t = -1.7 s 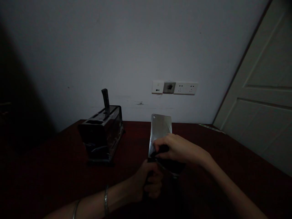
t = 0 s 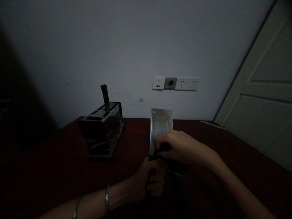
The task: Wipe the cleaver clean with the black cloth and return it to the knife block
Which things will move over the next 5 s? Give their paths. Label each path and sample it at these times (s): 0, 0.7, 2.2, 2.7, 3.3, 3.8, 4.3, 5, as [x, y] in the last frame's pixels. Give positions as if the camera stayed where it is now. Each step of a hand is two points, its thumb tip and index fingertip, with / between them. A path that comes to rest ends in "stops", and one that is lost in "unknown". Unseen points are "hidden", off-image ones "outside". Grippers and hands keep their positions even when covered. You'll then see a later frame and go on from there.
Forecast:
steel cleaver with black handle: [160, 133] [158, 137] [163, 134] [160, 132] [160, 132] [160, 132] [156, 138] [157, 135]
black cloth: [173, 162] [177, 159] [176, 168] [171, 169] [173, 169] [173, 168] [174, 143] [168, 159]
left hand: [161, 170]/[153, 176] [162, 171]/[156, 174] [165, 176]/[155, 184] [162, 173]/[153, 182] [162, 173]/[152, 180] [161, 172]/[153, 180] [160, 169]/[153, 174] [162, 170]/[154, 176]
right hand: [162, 154]/[159, 153] [163, 152]/[158, 152] [163, 159]/[160, 163] [159, 157]/[155, 162] [158, 158]/[156, 161] [159, 158]/[155, 162] [164, 136]/[159, 127] [165, 158]/[154, 157]

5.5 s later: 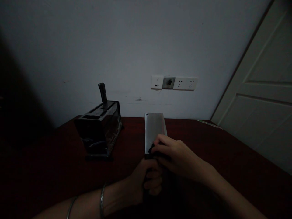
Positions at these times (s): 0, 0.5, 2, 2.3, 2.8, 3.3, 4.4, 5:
steel cleaver with black handle: [154, 134] [155, 135] [150, 127] [152, 128] [154, 129] [155, 132] stops
black cloth: [164, 158] [164, 158] [172, 144] [170, 151] [167, 154] [168, 157] [173, 146] [181, 136]
left hand: [159, 169]/[149, 173] [157, 168]/[148, 173] [155, 147]/[157, 161] [159, 150]/[159, 157] [160, 153]/[159, 164] [163, 160]/[162, 164] [158, 158]/[158, 165] [161, 153]/[159, 161]
right hand: [160, 156]/[152, 156] [159, 157]/[153, 156] [167, 140]/[163, 134] [162, 147]/[156, 142] [159, 151]/[152, 147] [160, 154]/[152, 152] [166, 141]/[157, 132] [176, 131]/[168, 122]

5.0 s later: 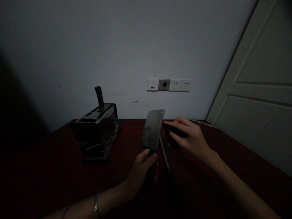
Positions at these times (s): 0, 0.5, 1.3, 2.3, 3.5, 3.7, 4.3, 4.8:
black cloth: [175, 136] [174, 141] [166, 155] [166, 158] [166, 159] [169, 160] stops
left hand: [157, 154]/[156, 162] [157, 153]/[154, 159] [158, 157]/[154, 159] [158, 160]/[154, 162] [159, 163]/[155, 166] stops
right hand: [171, 131]/[163, 123] [167, 136]/[160, 130] [160, 153]/[152, 151] [159, 156]/[151, 155] [160, 159]/[152, 158] [163, 160]/[155, 160] [161, 160]/[153, 162] [162, 160]/[154, 163]

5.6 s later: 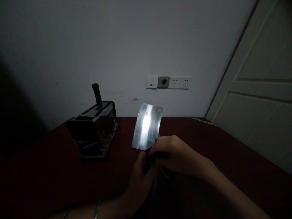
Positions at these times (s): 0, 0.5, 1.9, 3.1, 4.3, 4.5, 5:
steel cleaver with black handle: [147, 130] [144, 119] [145, 124] [146, 126] [143, 124] stops
black cloth: [165, 159] [175, 154] [175, 150] [156, 155] [158, 148] [158, 161] [157, 176]
left hand: [159, 160]/[154, 163] [155, 150]/[149, 153] [152, 150]/[149, 153] [148, 151]/[144, 150] [152, 152]/[145, 149] [152, 151]/[147, 150] [151, 151]/[147, 150]
right hand: [156, 158]/[149, 158] [166, 151]/[159, 152] [166, 145]/[161, 143] [149, 152]/[143, 147] [156, 137]/[156, 131] [149, 148]/[150, 142] [145, 159]/[144, 158]

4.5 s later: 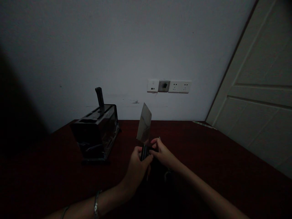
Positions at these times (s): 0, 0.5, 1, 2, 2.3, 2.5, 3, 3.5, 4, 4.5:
steel cleaver with black handle: [144, 127] [143, 128] [138, 129] [143, 132] [147, 133] [146, 132] [133, 101] [110, 56] [104, 64] [97, 80]
black cloth: [159, 164] [158, 179] hidden hidden hidden [150, 178] stops
left hand: [153, 154]/[148, 153] [152, 153]/[148, 153] [151, 149]/[148, 150] [153, 147]/[154, 152] [158, 162]/[155, 158] [154, 163]/[148, 153] [123, 115]/[120, 120] [93, 23]/[90, 35] [95, 22]/[89, 30] [99, 33]/[95, 43]
right hand: [150, 151]/[151, 144] [146, 162]/[145, 161] [149, 140]/[150, 149] [147, 144]/[149, 149] [147, 142]/[148, 150] [160, 131]/[157, 142] [176, 129]/[176, 138] [179, 136]/[180, 145] [177, 137]/[179, 146] [177, 137]/[179, 147]

